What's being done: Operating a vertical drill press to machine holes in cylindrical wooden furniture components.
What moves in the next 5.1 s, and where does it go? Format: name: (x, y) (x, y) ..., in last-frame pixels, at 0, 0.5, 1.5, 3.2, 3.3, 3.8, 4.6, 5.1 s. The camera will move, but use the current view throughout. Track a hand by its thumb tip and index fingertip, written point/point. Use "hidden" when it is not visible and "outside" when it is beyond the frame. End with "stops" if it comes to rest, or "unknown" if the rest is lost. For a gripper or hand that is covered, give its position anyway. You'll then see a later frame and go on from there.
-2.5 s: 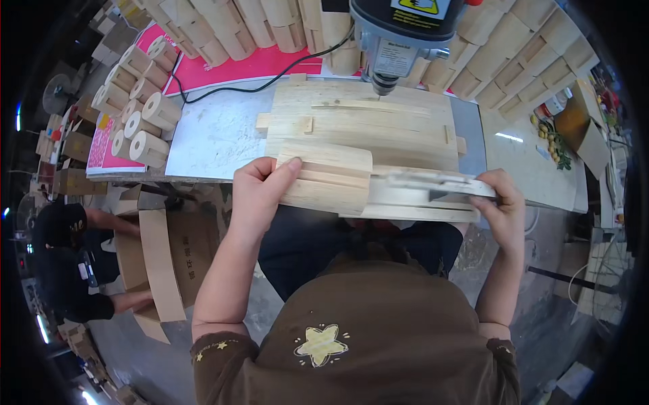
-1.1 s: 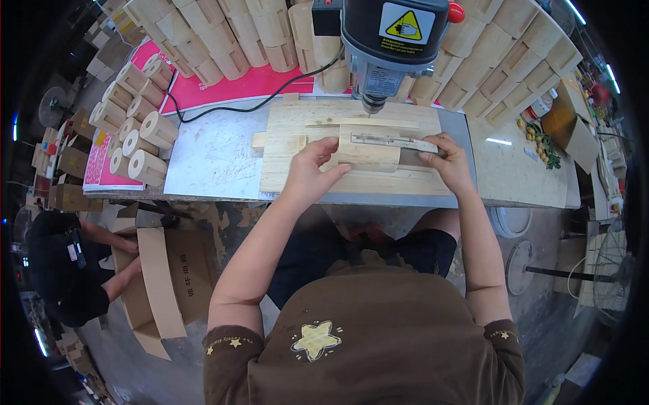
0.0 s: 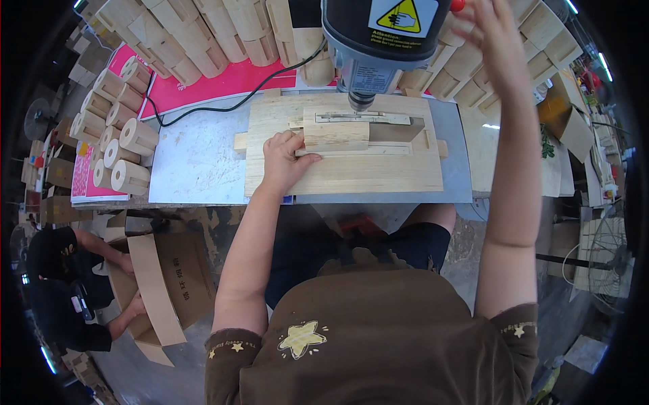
slotted wooden cylinder: (336, 130) (335, 131) (359, 129) (297, 169) (306, 176) (355, 167) (337, 130) (334, 132)
wooden drilling jig with guide arm: (367, 134) (367, 135) (388, 133) (413, 189) (408, 180) (389, 171) (368, 132) (365, 134)
drill press feed lever with red knob: (457, 4) (458, 112) (471, 35) (454, 4) (454, 4) (454, 4) (454, 4) (460, 16)
left hand: (316, 157)/(311, 140) (317, 161)/(312, 139) (337, 157)/(331, 133) (279, 158)/(273, 165) (283, 158)/(279, 172) (336, 179)/(327, 167) (314, 160)/(312, 131) (314, 159)/(310, 137)
right hand: (467, 7)/outside (438, 96)/(439, 85) (449, 19)/(453, 24) (461, 180)/(458, 168) (458, 185)/(457, 173) (421, 172)/(420, 159) (399, 130)/(402, 102) (444, 9)/(454, 17)

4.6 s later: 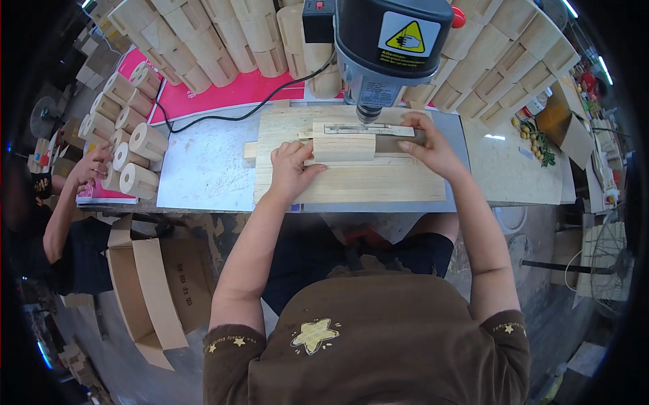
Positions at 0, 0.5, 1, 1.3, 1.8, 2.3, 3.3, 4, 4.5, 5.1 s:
slotted wooden cylinder: (344, 141) (341, 143) (335, 148) (328, 144) (358, 141) (365, 143) (364, 142) (233, 160) (163, 164) (153, 162)
wooden drilling jig with guide arm: (373, 143) (370, 145) (362, 148) (355, 147) (386, 142) (395, 147) (392, 144) (394, 193) (384, 199) (381, 202)
drill press feed lever with red knob: (456, 17) (461, 32) (412, 147) (431, 123) (445, 12) (441, 149) (458, 19) stops
left hand: (321, 170)/(320, 142) (321, 169)/(318, 147) (317, 170)/(302, 165) (312, 170)/(304, 161) (337, 167)/(325, 160) (341, 167)/(339, 151) (351, 161)/(339, 143) (214, 153)/(217, 160) (172, 164)/(157, 162) (232, 36)/(201, 27)
right hand: (403, 141)/(406, 114) (447, 25)/(456, 32) (399, 146)/(404, 140) (419, 107)/(431, 109) (429, 7)/(433, 14) (422, 136)/(426, 134) (419, 96)/(419, 75) (443, 193)/(443, 179) (428, 201)/(428, 189) (426, 207)/(426, 192)

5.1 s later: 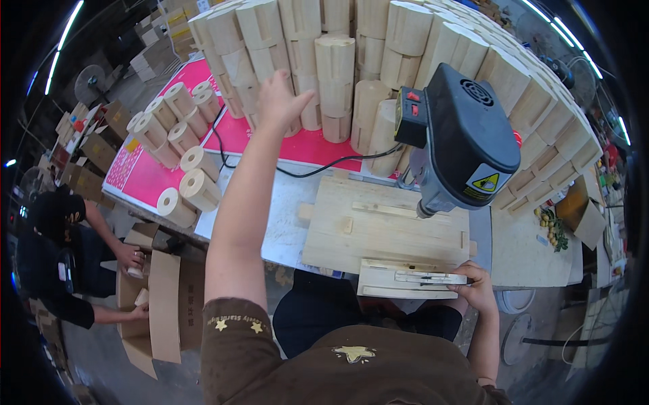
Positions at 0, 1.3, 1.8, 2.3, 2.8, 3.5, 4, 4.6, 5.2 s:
wooden drilling jig with guide arm: (411, 279) (413, 268) (415, 269) (424, 259) (421, 228) (414, 227) (414, 227) (433, 231) (438, 232)
drill press feed lever with red knob: (516, 137) (516, 137) (516, 137) (516, 137) (516, 137) (518, 135) (468, 251) (514, 132) (474, 250)
slotted wooden cylinder: (335, 59) (355, 255) (353, 264) (405, 256) (400, 222) (391, 221) (390, 221) (412, 225) (417, 225)
left hand: (309, 95)/(281, 75) (343, 270)/(364, 230) (340, 279)/(356, 241) (387, 272)/(384, 224) (376, 249)/(372, 221) (367, 241)/(367, 226) (365, 240)/(365, 226) (384, 243)/(384, 230) (388, 244)/(388, 224)
right hand: (449, 288)/(451, 275) (440, 269)/(442, 256) (441, 268)/(440, 255) (442, 262)/(447, 247) (442, 233)/(454, 218) (508, 121)/(503, 125) (457, 235)/(460, 230) (501, 114)/(501, 125) (464, 237)/(464, 232)

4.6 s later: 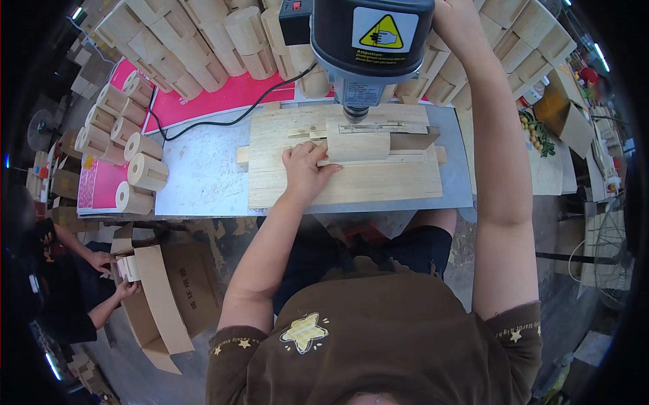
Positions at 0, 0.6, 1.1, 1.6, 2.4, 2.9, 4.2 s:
wooden drilling jig with guide arm: (387, 143) (393, 143) (387, 143) (392, 139) (396, 198) (378, 193) (367, 142)
drill press feed lever with red knob: (442, 4) (433, 152) (473, 36) (461, 26) (441, 10) (441, 10) (442, 3)
slotted wooden cylinder: (359, 141) (365, 139) (361, 138) (362, 136) (279, 183) (337, 191) (336, 139)
left hand: (335, 168)/(330, 153) (340, 168)/(334, 146) (340, 168)/(332, 143) (350, 163)/(339, 143) (257, 180)/(257, 182) (311, 176)/(309, 190) (313, 172)/(309, 145)
right hand: outside/(427, 3) (415, 138)/(413, 133) (450, 22)/(445, 31) (417, 137)/(417, 125) (446, 195)/(444, 183) (415, 192)/(413, 179) outside

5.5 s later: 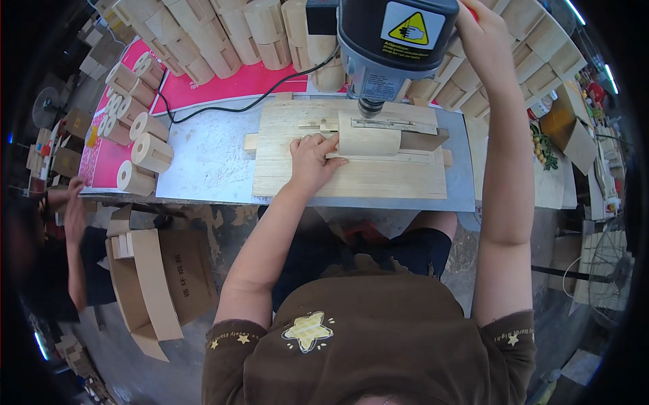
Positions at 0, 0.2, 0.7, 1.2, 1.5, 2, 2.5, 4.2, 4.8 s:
wooden drilling jig with guide arm: (398, 141) (394, 141) (399, 137) (401, 140) (402, 138) (397, 206) (386, 187) (375, 139) (373, 140)
drill press feed lever with red knob: (471, 14) (474, 98) (427, 141) (469, 14) (468, 16) (468, 16) (468, 16) (468, 16) (470, 28)
slotted wooden cylinder: (369, 135) (365, 136) (372, 134) (373, 135) (374, 134) (274, 165) (281, 167) (346, 133) (343, 134)
left hand: (344, 163)/(340, 138) (339, 164)/(336, 139) (347, 163)/(343, 136) (349, 164)/(344, 138) (358, 162)/(347, 138) (257, 158)/(253, 161) (256, 150)/(254, 163) (324, 162)/(319, 135) (322, 163)/(317, 144)
right hand: (450, 2)/(450, 18) (451, 82)/(452, 81) (415, 135)/(416, 126) (452, 7)/(443, 13) (422, 145)/(422, 119) (447, 205)/(446, 191) (433, 194)/(433, 178) (397, 139)/(399, 120) (456, 21)/(457, 19)

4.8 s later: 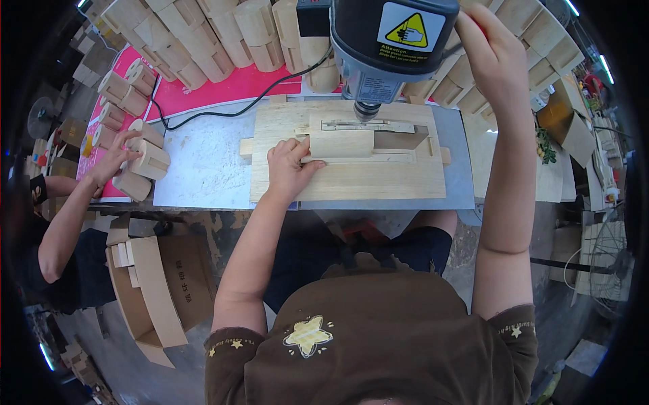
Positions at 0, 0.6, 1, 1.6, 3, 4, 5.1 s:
wooden drilling jig with guide arm: (372, 140) (373, 141) (394, 140) (396, 141) (385, 185) (382, 194) (382, 193)
drill press feed lever with red knob: (471, 25) (425, 150) (462, 13) (436, 149) (462, 11) stops
slotted wooden cylinder: (342, 135) (343, 136) (366, 135) (367, 136) (298, 163) (146, 152) (142, 150)
left hand: (321, 164)/(315, 145) (323, 165)/(315, 140) (342, 161)/(336, 141) (344, 163)/(339, 137) (283, 176)/(278, 156) (148, 155)/(141, 152) (262, 31)/(231, 31)
right hand: (458, 20)/(458, 17) (413, 136)/(414, 129) outside/(448, 4) (419, 138)/(423, 131) (427, 185)/(424, 168) (429, 198)/(429, 184) (422, 201)/(423, 186)

